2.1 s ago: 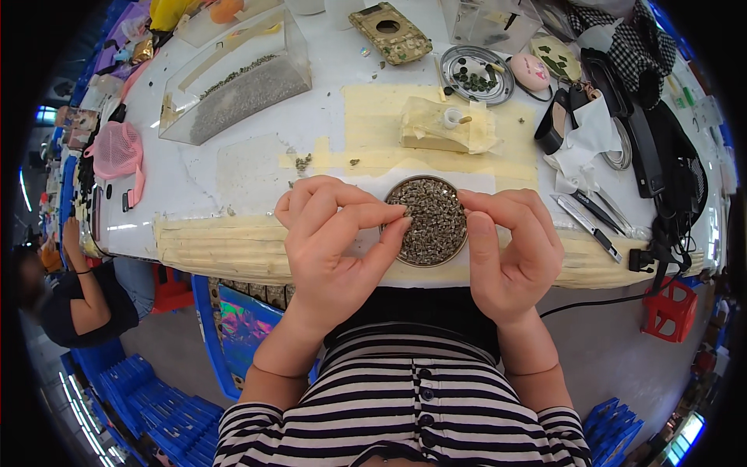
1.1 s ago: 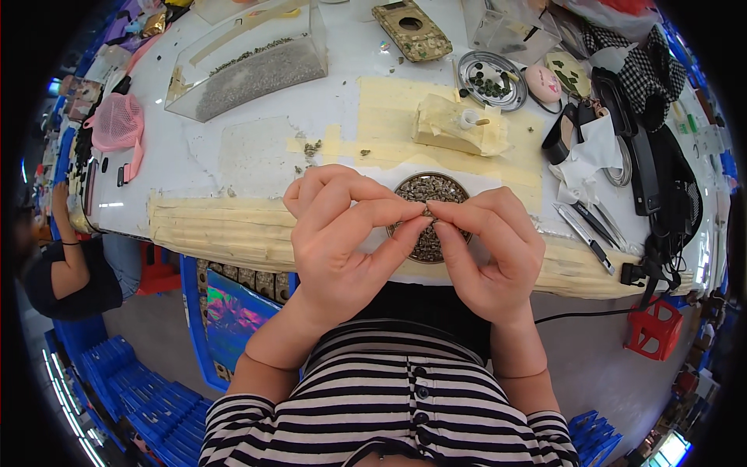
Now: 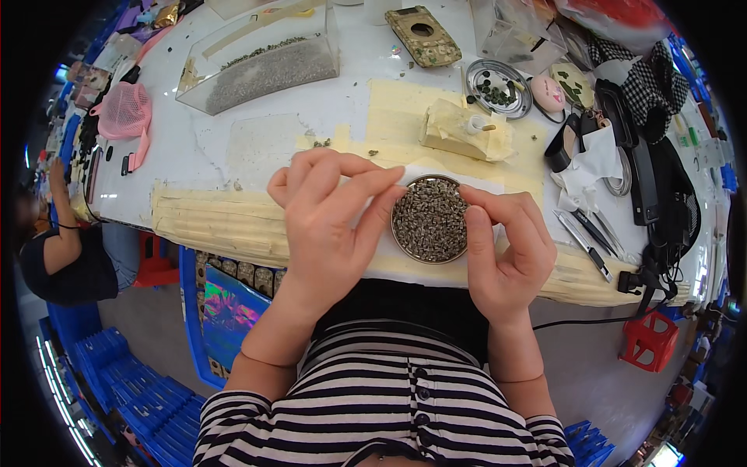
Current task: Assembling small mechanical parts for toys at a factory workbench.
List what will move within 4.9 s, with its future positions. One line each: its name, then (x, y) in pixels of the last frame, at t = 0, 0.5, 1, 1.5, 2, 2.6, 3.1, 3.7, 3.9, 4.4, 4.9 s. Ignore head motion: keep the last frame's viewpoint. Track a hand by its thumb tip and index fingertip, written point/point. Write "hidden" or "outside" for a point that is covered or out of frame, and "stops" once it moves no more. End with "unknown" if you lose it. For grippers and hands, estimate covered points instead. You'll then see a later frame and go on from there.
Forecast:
tiny camouflage toy part: (404, 179) (323, 161) hidden hidden hidden hidden hidden hidden hidden hidden hidden
tiny camouflage toy part: hidden hidden (329, 166) (345, 163) (381, 188) (413, 189) (437, 210) (439, 221) (447, 218) (447, 212) (446, 218)
left hand: (383, 190)/(387, 175) (320, 171)/(315, 164) (321, 175)/(320, 172) (340, 177)/(337, 166) (357, 189)/(373, 182) (399, 201)/(405, 171) (430, 230)/(425, 200) (431, 236)/(422, 210) (434, 237)/(432, 213) (434, 222)/(437, 206) (434, 227)/(438, 209)
right hand: (464, 207)/(464, 193) (464, 205)/(465, 191) (460, 211)/(461, 197) (456, 212)/(457, 198) (445, 220)/(447, 206) (447, 221)/(448, 204) (447, 219)/(445, 201) (445, 222)/(448, 211) (451, 217)/(456, 211) (454, 214)/(457, 208) (453, 221)/(458, 216)

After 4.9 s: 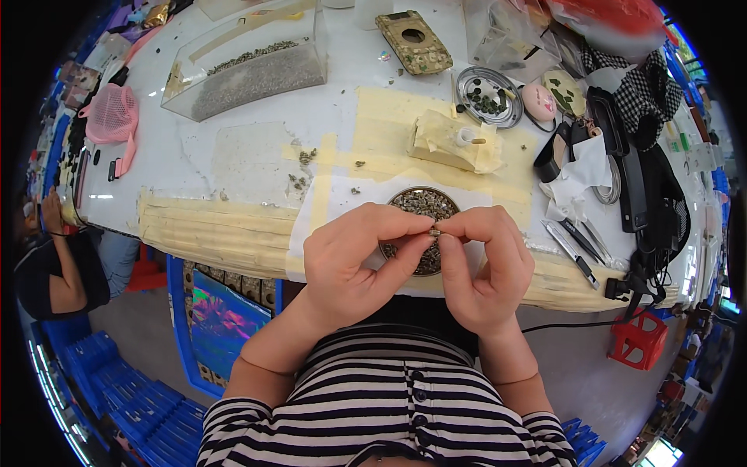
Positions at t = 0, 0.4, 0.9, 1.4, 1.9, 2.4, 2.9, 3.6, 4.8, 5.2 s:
tiny camouflage toy part: (434, 231) (436, 236) (434, 229) (431, 192) (423, 195) stops
glue needle with wooden handle: (476, 141) (476, 141) (476, 141) (476, 141) (495, 183) (478, 187) (475, 185) (482, 137) stops
left hand: (422, 239)/(426, 223) (423, 238)/(428, 221) (419, 236)/(422, 218) (415, 201)/(416, 183) (407, 203)/(408, 184) unknown
right hand: (441, 233)/(447, 229) (440, 235)/(444, 230) (442, 233)/(444, 220) (498, 161)/(505, 145) (499, 179)/(509, 170) (479, 183)/(485, 180) (477, 180)/(485, 180) (492, 143)/(502, 131) (429, 223)/(432, 186) (433, 216)/(435, 184)

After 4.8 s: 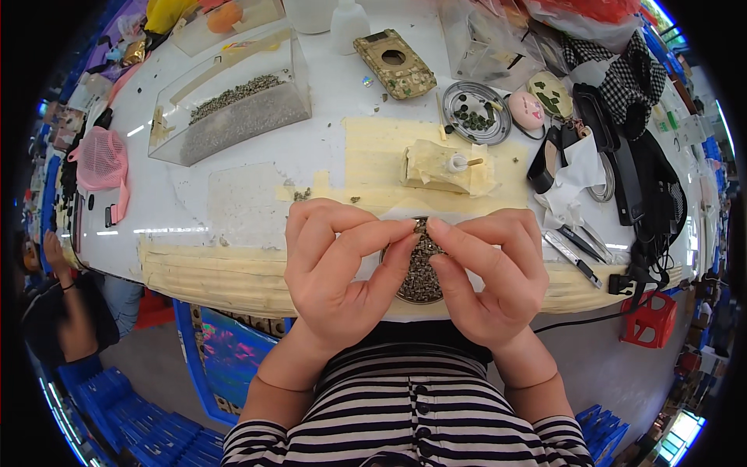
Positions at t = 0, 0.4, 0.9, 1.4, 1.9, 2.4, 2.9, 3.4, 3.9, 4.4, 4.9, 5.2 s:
glue needle with wooden handle: (473, 162) (473, 162) (473, 162) (473, 160) (488, 163) (485, 202) (473, 205) (472, 200) (507, 156) (475, 161) stops
right hand: (429, 253)/(428, 222) (432, 246)/(431, 217) (502, 167)/(509, 148) (484, 165)/(491, 155) (493, 163)/(503, 160) (488, 196)/(498, 192) (476, 198)/(487, 193) (475, 190)/(487, 189) (513, 154)/(522, 157) (432, 231)/(435, 221) (430, 238)/(427, 227) (437, 239)/(441, 229)

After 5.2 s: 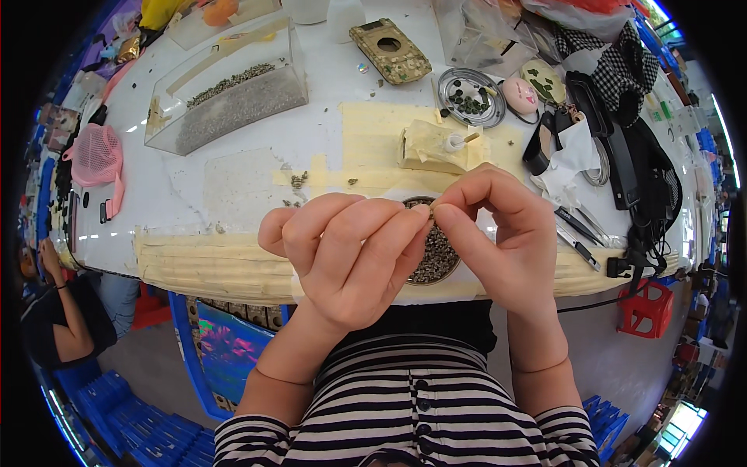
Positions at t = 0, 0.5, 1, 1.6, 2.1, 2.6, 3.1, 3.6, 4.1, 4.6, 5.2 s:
tiny camouflage toy part: (431, 211) (423, 202) (429, 204) (426, 201) (430, 203) (427, 201) (424, 198) (423, 200) (428, 201) (428, 201) (440, 208)
left hand: (404, 219)/(411, 211) (406, 212)/(405, 201) (413, 215)/(414, 201) (412, 211)/(409, 200) (416, 216)/(415, 202) (413, 213)/(410, 202) (411, 212)/(408, 200) (412, 211)/(409, 200) (412, 213)/(413, 202) (414, 214)/(414, 201) (417, 216)/(425, 202)
right hand: (436, 216)/(440, 206) (432, 222)/(431, 196) (434, 216)/(438, 199) (427, 219)/(433, 198) (424, 227)/(430, 201) (428, 221)/(428, 198) (437, 219)/(437, 198) (434, 226)/(432, 199) (431, 227)/(433, 201) (429, 224)/(430, 200) (438, 218)/(439, 205)

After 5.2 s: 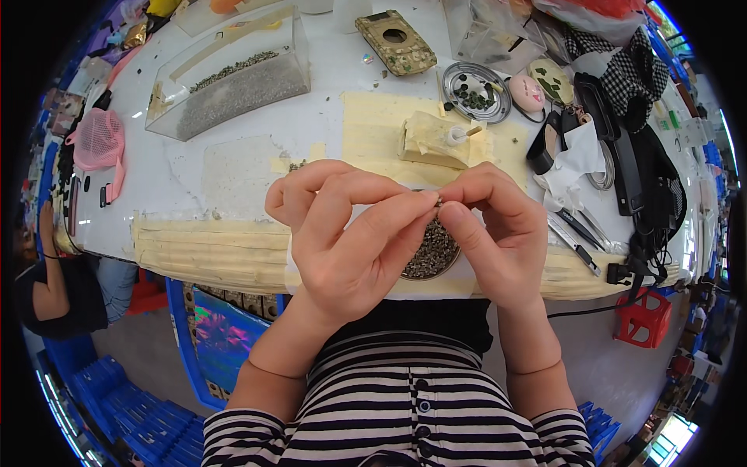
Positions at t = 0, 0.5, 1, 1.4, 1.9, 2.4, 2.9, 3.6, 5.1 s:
tiny camouflage toy part: (439, 203) (432, 197) (426, 194) (428, 195) (439, 204) (444, 213) (440, 211) (439, 221) (439, 210)
left hand: (415, 210)/(423, 196) (407, 204)/(410, 193) (403, 202)/(406, 191) (408, 202)/(405, 191) (414, 209)/(417, 198) (412, 214)/(422, 204) (412, 212)/(426, 204) (422, 229)/(429, 213) (418, 217)/(422, 202)
right hand: (436, 212)/(437, 200) (428, 219)/(426, 194) (437, 218)/(436, 189) (434, 216)/(431, 188) (438, 211)/(432, 202) (441, 209)/(438, 209) (441, 206)/(440, 211) (442, 221)/(430, 222) (446, 210)/(448, 209)

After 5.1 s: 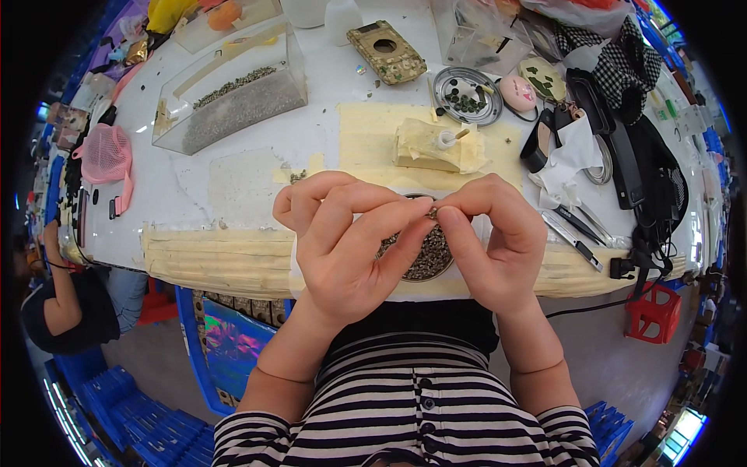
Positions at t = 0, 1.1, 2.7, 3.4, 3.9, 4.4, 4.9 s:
tiny camouflage toy part: (433, 211) (434, 213) (426, 199) stops
glue needle with wooden handle: (460, 135) (460, 135) (464, 184) (488, 143) (446, 127) stops
left hand: (414, 219)/(416, 205) (418, 223)/(419, 211) (404, 210)/(409, 198) (402, 208)/(405, 199) (406, 215)/(405, 204) stops
right hand: (440, 211)/(441, 210) (437, 213)/(433, 212) (463, 174)/(480, 175) (489, 138)/(505, 143) (432, 202)/(438, 194) (426, 223)/(421, 193) (429, 221)/(428, 193)

